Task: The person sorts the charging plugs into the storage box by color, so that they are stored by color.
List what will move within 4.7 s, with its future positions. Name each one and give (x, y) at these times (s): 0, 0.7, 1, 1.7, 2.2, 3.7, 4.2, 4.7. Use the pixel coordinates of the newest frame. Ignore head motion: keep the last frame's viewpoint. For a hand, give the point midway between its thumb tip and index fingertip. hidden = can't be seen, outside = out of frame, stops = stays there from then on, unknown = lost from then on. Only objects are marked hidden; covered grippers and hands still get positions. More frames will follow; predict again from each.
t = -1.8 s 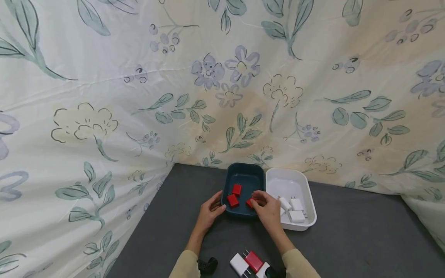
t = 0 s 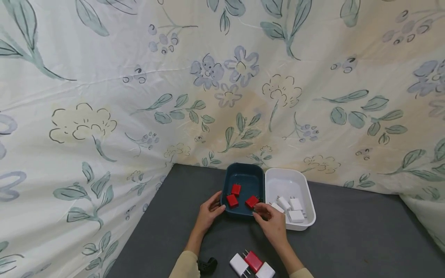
right hand: (256, 210) (255, 218) (255, 221) (253, 231) (253, 237) (250, 253) stops

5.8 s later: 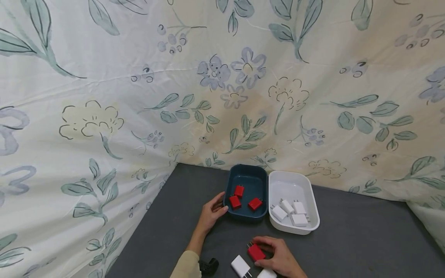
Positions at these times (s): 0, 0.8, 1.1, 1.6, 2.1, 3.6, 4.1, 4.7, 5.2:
red charging plug: (256, 253) (254, 251) (253, 247) (253, 240) (252, 236) (251, 218) (254, 214) (253, 207) (252, 204)
right hand: (256, 251) (253, 250) (252, 245) (252, 238) (251, 234) (250, 217) (253, 212) (253, 206) (251, 204)

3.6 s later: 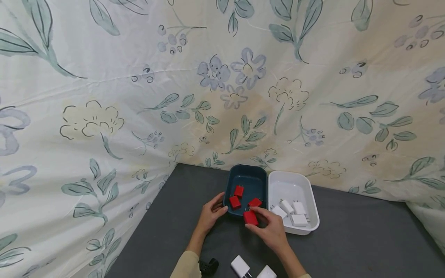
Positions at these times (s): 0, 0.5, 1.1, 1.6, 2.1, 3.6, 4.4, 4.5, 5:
red charging plug: (251, 219) (254, 214) (253, 207) (252, 205) (251, 201) (248, 210) stops
right hand: (250, 217) (253, 212) (252, 206) (251, 204) (250, 199) (253, 205) (254, 214) (254, 215) (255, 220)

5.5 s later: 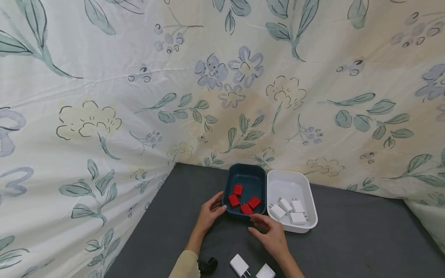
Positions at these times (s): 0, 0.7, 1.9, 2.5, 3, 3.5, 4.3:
right hand: (251, 223) (246, 231) (238, 251) (237, 258) (238, 263) (238, 263) (240, 258)

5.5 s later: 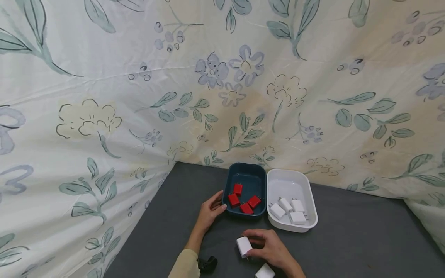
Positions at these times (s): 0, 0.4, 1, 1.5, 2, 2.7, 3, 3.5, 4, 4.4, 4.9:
white charging plug: (244, 246) (248, 240) (252, 233) (256, 228) (260, 224) (264, 218) (267, 216) (272, 211) (275, 208) (279, 205) (281, 203)
right hand: (246, 243) (250, 238) (255, 231) (259, 226) (263, 223) (267, 217) (270, 214) (275, 210) (278, 208) (282, 205) (285, 202)

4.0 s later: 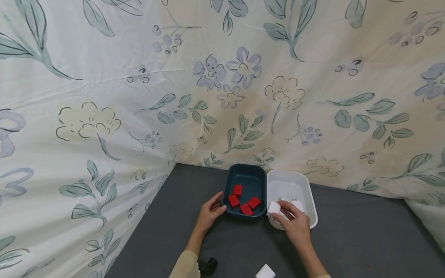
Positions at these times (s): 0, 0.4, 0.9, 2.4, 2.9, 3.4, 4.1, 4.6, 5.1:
right hand: (278, 209) (281, 206) (284, 203) (282, 205) (279, 212) (274, 221) (269, 231) (266, 240) (262, 252)

